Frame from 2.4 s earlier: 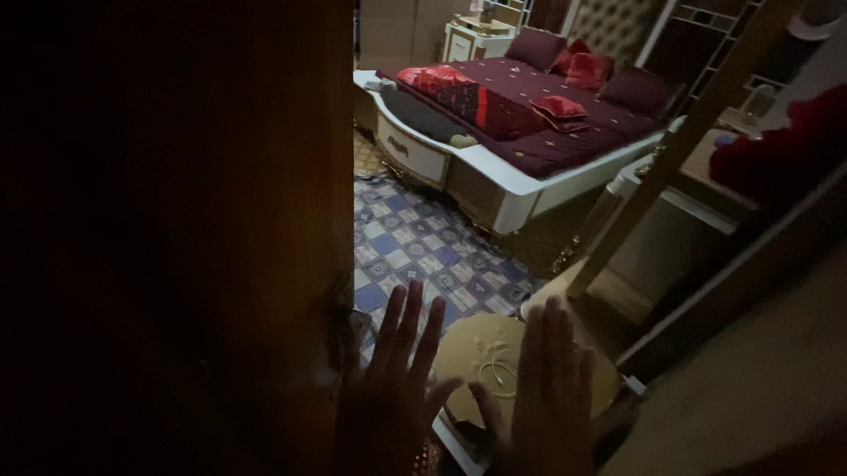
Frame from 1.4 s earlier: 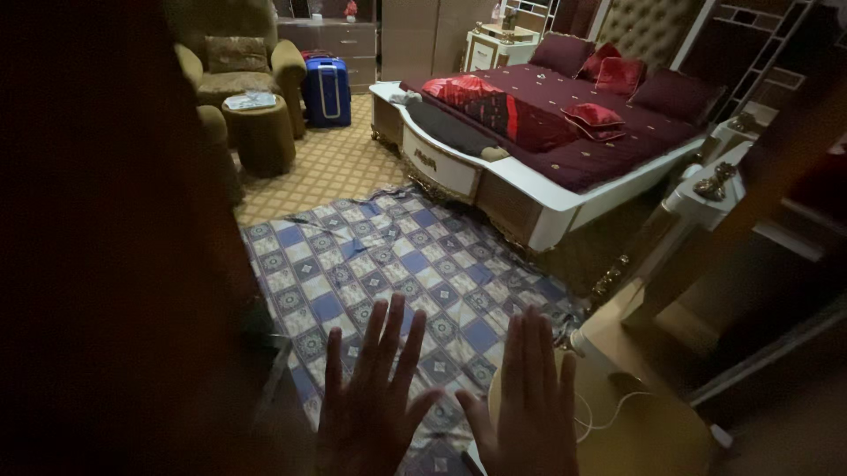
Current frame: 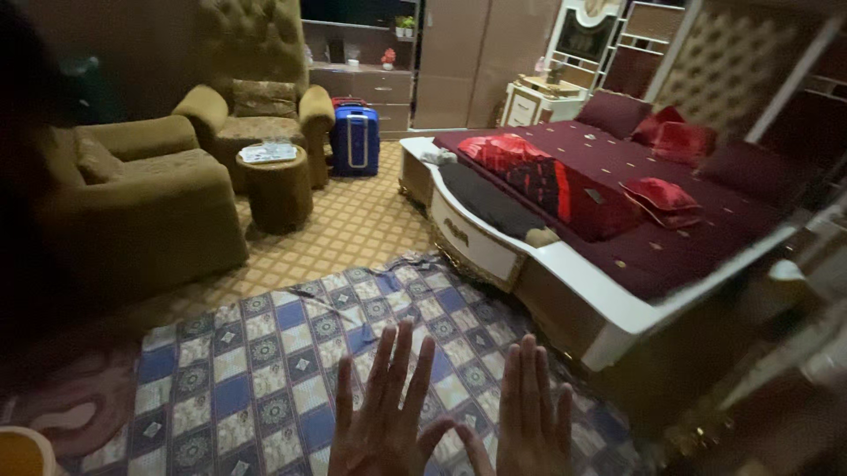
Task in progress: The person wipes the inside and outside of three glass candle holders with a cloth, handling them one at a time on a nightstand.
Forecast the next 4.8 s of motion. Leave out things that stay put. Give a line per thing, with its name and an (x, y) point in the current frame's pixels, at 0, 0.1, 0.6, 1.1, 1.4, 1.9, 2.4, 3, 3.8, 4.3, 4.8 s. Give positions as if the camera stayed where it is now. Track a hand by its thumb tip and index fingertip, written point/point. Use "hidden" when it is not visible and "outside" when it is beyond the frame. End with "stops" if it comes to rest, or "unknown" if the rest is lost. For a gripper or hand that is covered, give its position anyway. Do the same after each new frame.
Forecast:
left hand: (457, 423)/(425, 342) (449, 383)/(420, 312) (410, 260)/(389, 212) (382, 212)/(368, 178) (375, 191)/(365, 154) (377, 155)/(369, 127) (381, 140)/(374, 114) (376, 121)/(371, 97) (393, 110)/(387, 90) (399, 115)/(393, 97) (402, 136)/(398, 121)
right hand: (460, 423)/(516, 349) (452, 392)/(504, 318) (408, 270)/(434, 217) (381, 226)/(403, 184) (375, 199)/(396, 158) (376, 168)/(395, 133) (380, 153)/(396, 120) (376, 129)/(393, 104) (389, 114)/(404, 92) (396, 118)/(407, 97) (403, 142)/(416, 123)

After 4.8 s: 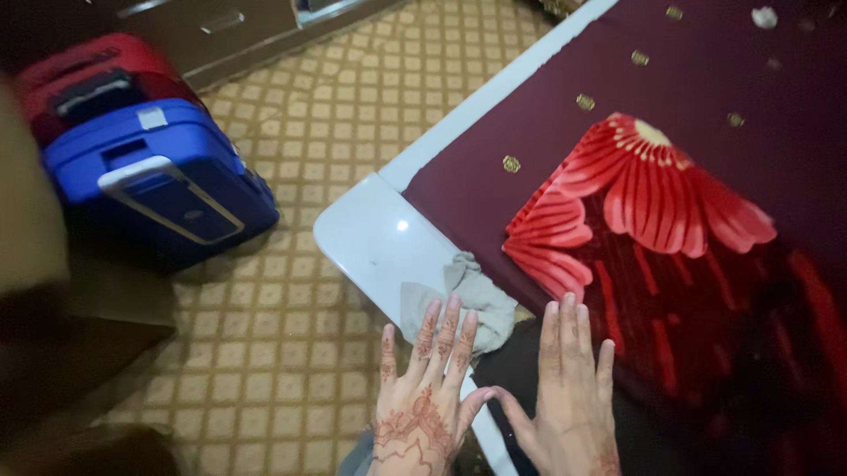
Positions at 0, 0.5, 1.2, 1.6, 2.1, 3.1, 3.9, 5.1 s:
light grey cloth: (468, 304) (468, 304) (468, 304) (504, 358) (502, 369) (528, 379) (635, 413) outside
left hand: (498, 393)/(470, 311) (507, 416)/(491, 354) (514, 384)/(512, 343) (509, 391)/(502, 345) (468, 402)/(486, 349) (473, 390)/(501, 337) (550, 375)/(568, 336) (546, 428)/(587, 396)
right hand: (497, 393)/(557, 301) (502, 433)/(540, 361) (494, 407)/(523, 347) (497, 409)/(514, 355) (498, 427)/(500, 351) (529, 400)/(532, 344) (592, 392)/(609, 354) (603, 464)/(643, 434)

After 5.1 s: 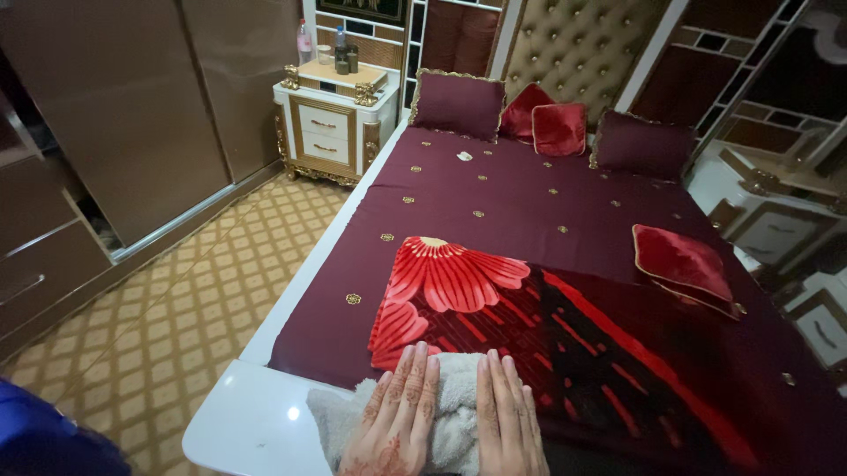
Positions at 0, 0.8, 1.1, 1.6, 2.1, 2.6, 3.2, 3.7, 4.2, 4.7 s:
light grey cloth: (450, 410) (280, 375) (242, 361) (158, 332) (8, 322) outside (111, 214) (201, 170) (235, 116) (250, 88)
left hand: (421, 410)/(426, 358) (248, 374)/(250, 322) (203, 367)/(199, 315) (122, 338)/(113, 289) outside outside (99, 214)/(101, 180) (190, 170)/(193, 140) (229, 119)/(232, 93) (246, 91)/(250, 69)
right hand: (483, 412)/(486, 364) (309, 375)/(323, 318) (287, 352)/(277, 308) (198, 323)/(187, 275) (40, 349)/(37, 277) (39, 322)/(22, 268) (132, 236)/(131, 187) (230, 185)/(219, 151) (255, 127)/(253, 105) (263, 99)/(265, 76)

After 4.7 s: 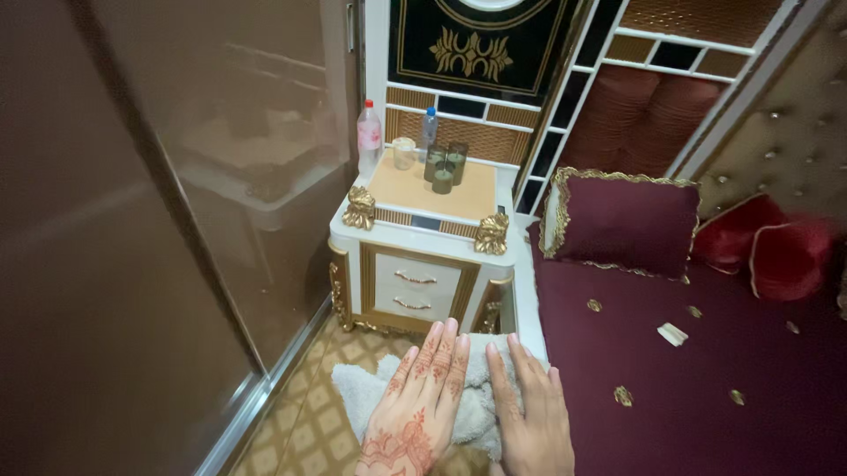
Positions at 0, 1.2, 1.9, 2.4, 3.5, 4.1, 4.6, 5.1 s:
light grey cloth: (468, 397) (434, 192) (431, 192) (434, 196) (422, 225) (439, 186) (434, 173) (439, 146)
smoky green glass candle holder: (442, 177) (442, 177) (442, 177) (442, 177) (437, 188) (455, 168) (454, 148) (458, 131)
left hand: (446, 391)/(459, 337) (420, 194)/(427, 168) (419, 195)/(427, 171) (426, 205)/(425, 193) (408, 220)/(403, 214) (435, 176)/(435, 175) (431, 163)/(441, 169) (444, 138)/(439, 135)
right hand: (492, 411)/(494, 349) (448, 209)/(450, 173) (446, 216)/(441, 175) (451, 202)/(444, 183) (441, 191)/(441, 189) (453, 170)/(462, 165) (445, 146)/(459, 134) (446, 123)/(468, 119)

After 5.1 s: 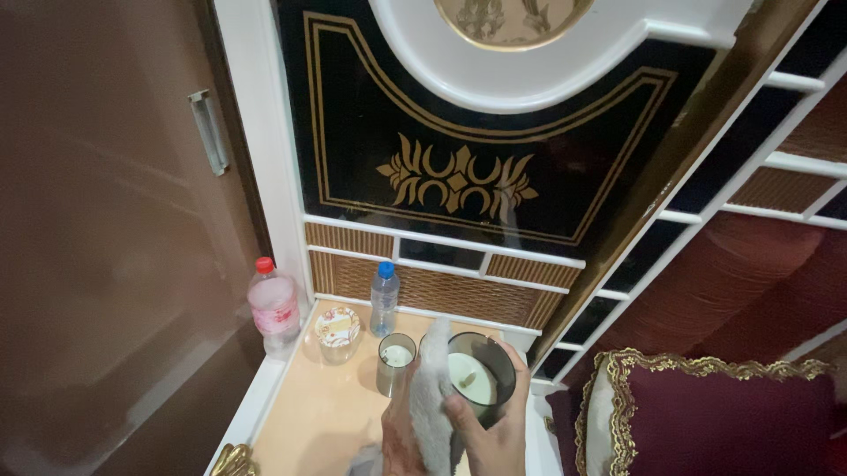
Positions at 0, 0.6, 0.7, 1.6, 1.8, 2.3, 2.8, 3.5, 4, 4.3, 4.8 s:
light grey cloth: (431, 403) (427, 408) (428, 425) (419, 418) (416, 423) (432, 457) (430, 466) (424, 470) (423, 469) (427, 465) (432, 463)
smoky green glass candle holder: (474, 378) (475, 382) (474, 390) (482, 407) (478, 414) (474, 445) (470, 438) (459, 428) (460, 422) (461, 422) (475, 413)
left hand: (442, 387)/(429, 361) (440, 407)/(407, 360) (389, 401)/(408, 365) (400, 399)/(403, 392) (398, 392)/(392, 365) (433, 430)/(430, 392) (433, 426)/(424, 406) (425, 418)/(420, 401) (427, 414)/(411, 386) (427, 413)/(418, 401) (428, 424)/(427, 409)
right hand: (448, 396)/(495, 347) (440, 421)/(488, 341) (444, 438)/(486, 350) (450, 451)/(498, 368) (453, 453)/(490, 375) outside/(468, 404) (453, 473)/(471, 400) (452, 461)/(462, 388) (456, 458)/(469, 391) (461, 458)/(465, 391) (469, 453)/(499, 389)

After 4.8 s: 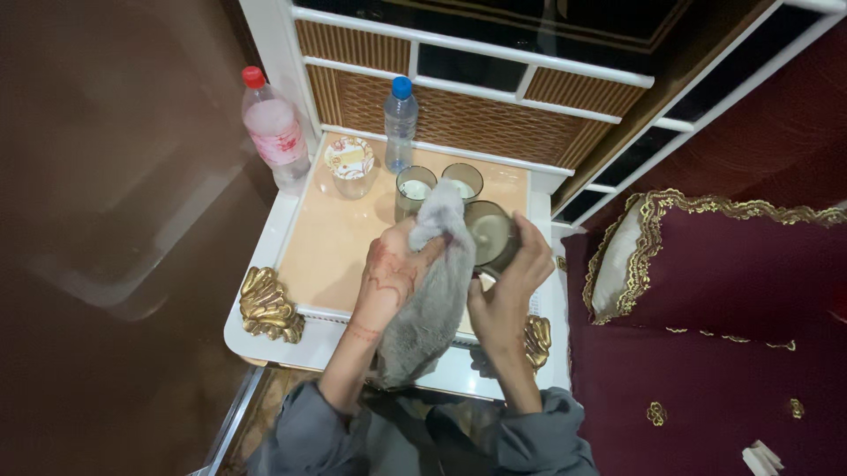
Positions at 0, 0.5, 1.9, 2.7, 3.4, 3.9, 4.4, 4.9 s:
light grey cloth: (437, 284) (438, 276) (438, 239) (439, 249) (433, 244) (431, 236) (429, 246) (433, 253)
smoky green glass candle holder: (488, 239) (486, 238) (477, 247) (473, 255) (466, 243) (470, 239) (469, 249) (469, 249)
left hand: (435, 248)/(434, 235) (423, 215)/(448, 199) (422, 198)/(400, 191) (481, 219)/(453, 177) (470, 219)/(435, 168) (465, 216)/(424, 166) (463, 221)/(435, 166) (463, 224)/(437, 174)
right hand: (476, 277)/(520, 216) (449, 280)/(507, 211) (464, 246)/(504, 194) (507, 231)/(497, 199) (497, 231)/(479, 221) (472, 251)/(493, 225) (505, 235)/(467, 239) (493, 242)/(478, 246)

